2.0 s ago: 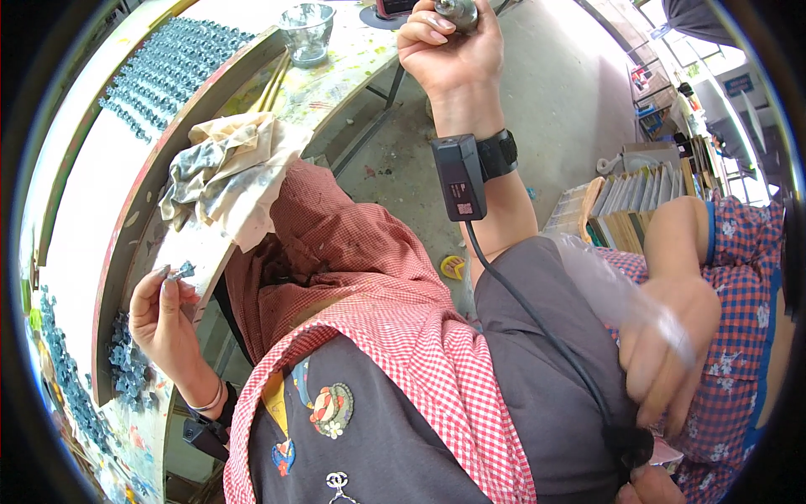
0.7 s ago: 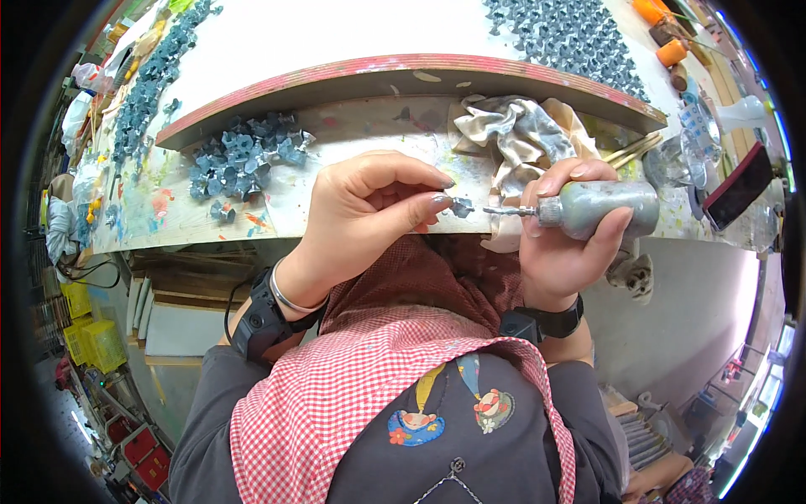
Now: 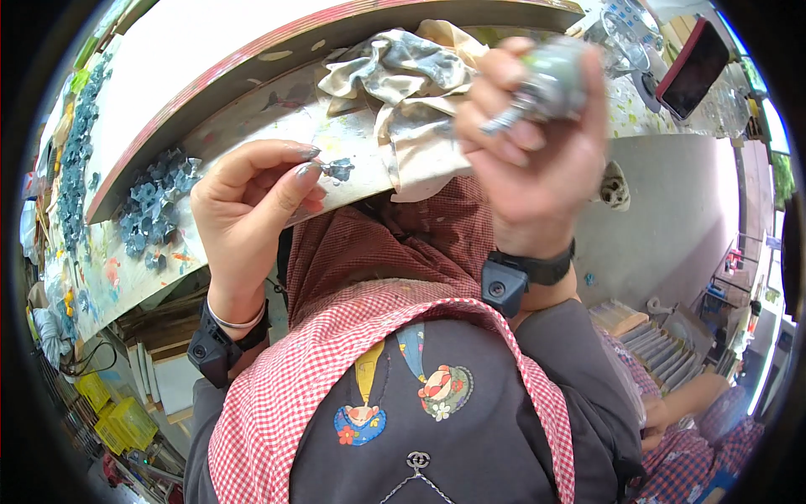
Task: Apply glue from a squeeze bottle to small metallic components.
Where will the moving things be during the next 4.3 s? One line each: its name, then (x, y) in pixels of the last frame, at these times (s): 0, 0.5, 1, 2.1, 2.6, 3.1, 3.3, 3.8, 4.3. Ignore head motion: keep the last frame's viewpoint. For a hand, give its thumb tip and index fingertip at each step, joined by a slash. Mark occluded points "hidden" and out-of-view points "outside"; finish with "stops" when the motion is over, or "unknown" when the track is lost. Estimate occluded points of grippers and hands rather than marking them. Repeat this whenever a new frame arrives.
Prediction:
gray squeeze bottle with needle tip: (552, 81) (513, 143) (494, 145) (509, 89) (515, 85) (639, 131) (650, 142) (704, 106) (656, 84)
small blue-gray metal flower piece: (338, 169) (345, 174) (352, 177) (334, 180) (334, 179) (321, 169) stops
left hand: (308, 174)/(304, 152) (322, 181)/(320, 163) (327, 185)/(325, 167) (303, 178)/(301, 173) (310, 178)/(307, 175) (290, 168)/(292, 162) (288, 167)/(290, 155) stops
right hand: (605, 61)/(526, 42) (572, 155)/(481, 89) (538, 171)/(462, 97) (544, 74)/(482, 74) (546, 72)/(488, 80) (677, 124)/(635, 119) (683, 138)/(643, 133) (739, 100)/(724, 131) unknown

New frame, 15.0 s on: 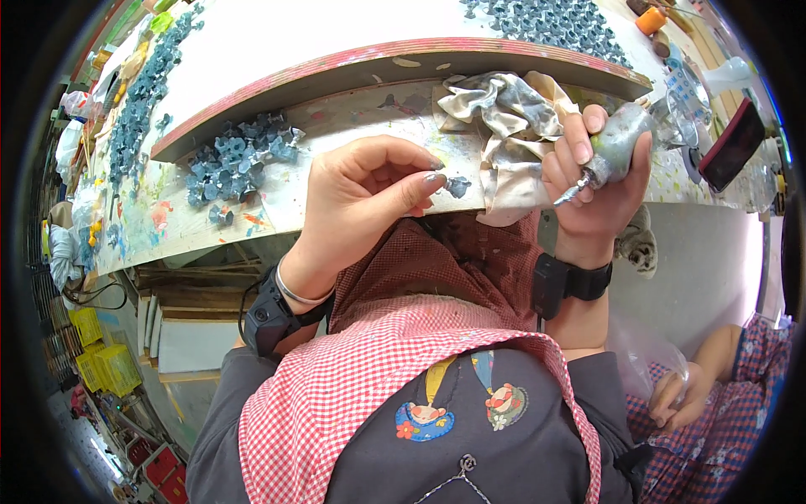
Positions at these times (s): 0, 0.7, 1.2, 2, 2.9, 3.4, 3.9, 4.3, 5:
gray squeeze bottle with needle tip: (617, 145) (580, 188) (575, 190) (572, 191) (577, 197) (577, 197) (577, 200) (567, 197) (573, 193)
left hand: (436, 177)/(435, 163) (431, 200)/(438, 176) (430, 206)/(439, 179) (430, 210)/(445, 187) (432, 209)/(448, 186) (435, 209)/(447, 183) (442, 194)/(444, 178) (443, 191)/(442, 175) (440, 197)/(442, 178)
right hand: (654, 134)/(601, 124) (608, 203)/(554, 142) (598, 208)/(548, 147) (595, 209)/(543, 147) (597, 214)/(551, 154) (596, 214)/(549, 155) (604, 221)/(551, 154) (586, 217)/(534, 154) (587, 201)/(544, 148)

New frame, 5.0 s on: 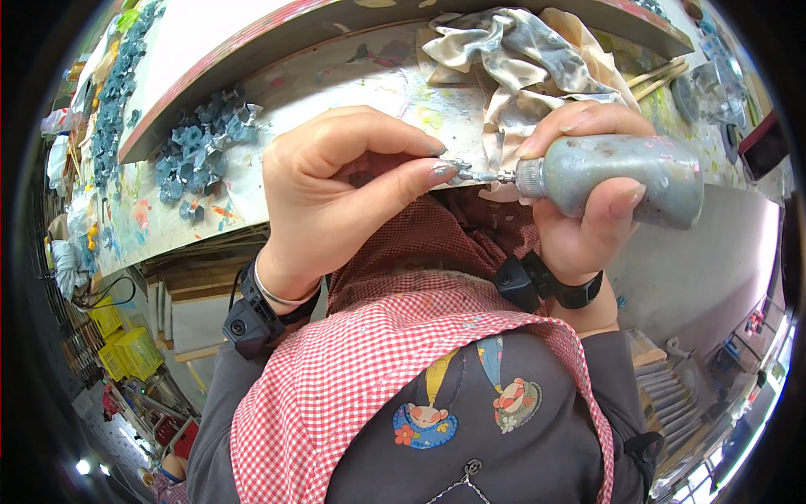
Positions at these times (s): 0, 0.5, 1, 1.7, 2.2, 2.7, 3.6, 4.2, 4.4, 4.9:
gray squeeze bottle with needle tip: (612, 178) (621, 177) (619, 185) (614, 207) (617, 189) (593, 175) (594, 194) (600, 194) (594, 201) (563, 197)
small blue-gray metal flower piece: (457, 171) (453, 172) (455, 178) (441, 174) (432, 162) (426, 168) (417, 176) (387, 168) (387, 163) (385, 179)
left hand: (429, 171)/(430, 146) (424, 174)/(428, 149) (435, 173)/(433, 149) (412, 162)/(409, 142) (393, 174)/(396, 143) (392, 180)/(394, 149) (386, 189)/(384, 162) (362, 182)/(357, 154) (357, 180)/(357, 150) (360, 171)/(366, 154)
right hand: (636, 199)/(570, 107) (649, 199)/(572, 111) (639, 209)/(574, 114) (641, 256)/(583, 127) (670, 222)/(582, 120) (621, 192)/(552, 108) (646, 223)/(564, 117) (656, 227)/(579, 125) (650, 242)/(577, 128) (610, 234)/(540, 120)

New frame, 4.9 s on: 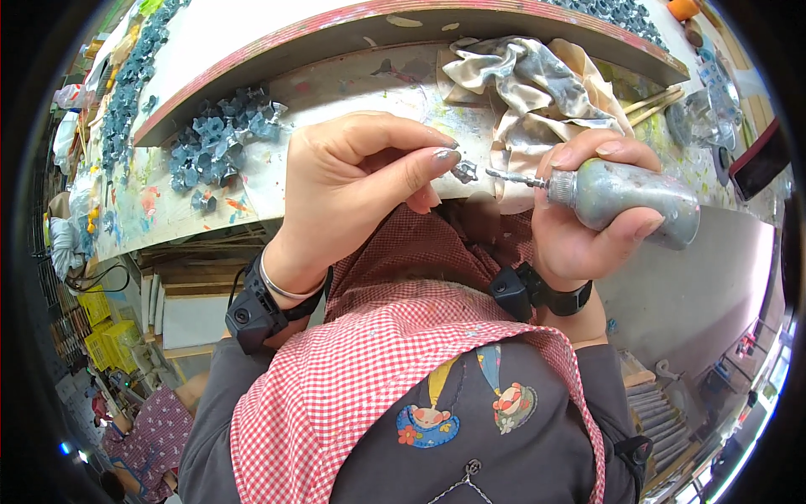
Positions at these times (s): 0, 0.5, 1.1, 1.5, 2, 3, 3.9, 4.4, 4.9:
gray squeeze bottle with needle tip: (623, 199) (640, 192) (677, 215) (714, 198) (705, 194) (707, 187) (709, 198) stops
small blue-gray metal flower piece: (463, 171) (446, 146) outside outside outside outside outside outside outside
left hand: (439, 161)/(447, 145) (408, 163)/(410, 141) outside outside outside outside outside outside (367, 11)/outside
right hand: (663, 227)/(603, 136) (685, 223)/(631, 149) (710, 228)/(663, 168) (738, 213)/(705, 160) (730, 208)/(691, 159) (732, 196)/(694, 150) (732, 207)/(696, 160) (736, 208)/(701, 162) (738, 218)/(702, 163)

